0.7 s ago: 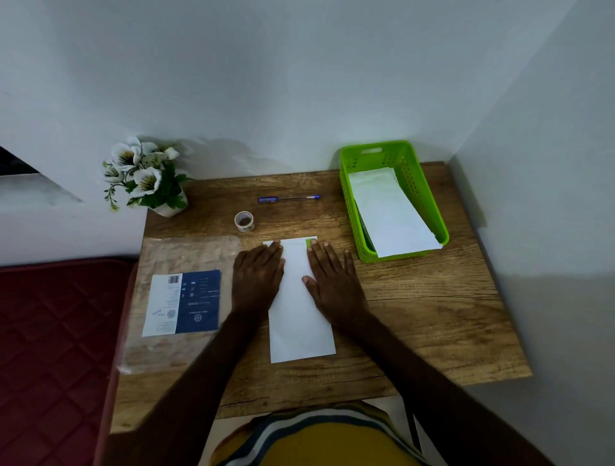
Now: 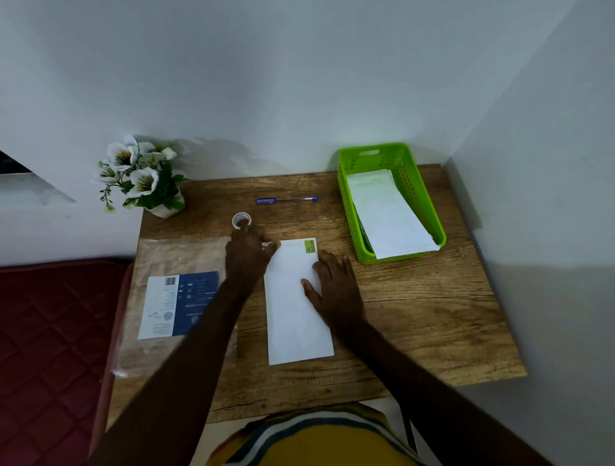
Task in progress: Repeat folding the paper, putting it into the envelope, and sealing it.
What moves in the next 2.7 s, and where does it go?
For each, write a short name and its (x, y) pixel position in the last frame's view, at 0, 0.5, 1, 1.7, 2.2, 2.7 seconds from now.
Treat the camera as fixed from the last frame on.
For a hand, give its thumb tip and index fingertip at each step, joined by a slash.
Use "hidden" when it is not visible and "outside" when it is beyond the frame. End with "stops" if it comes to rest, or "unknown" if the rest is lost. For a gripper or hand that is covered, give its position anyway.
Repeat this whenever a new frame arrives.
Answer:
white envelope with green stamp: (297, 301) (295, 299) (292, 293) (293, 294) (319, 265) (390, 173)
left hand: (276, 241)/(269, 241) (277, 241)/(273, 242) (267, 232)/(271, 234) (262, 234)/(267, 238) (256, 222)/(274, 230) (249, 226)/(268, 235)
right hand: (308, 280)/(319, 266) (305, 278)/(319, 253) (312, 300)/(310, 304) (313, 311)/(309, 305) (344, 277)/(341, 273) (412, 208)/(409, 193)

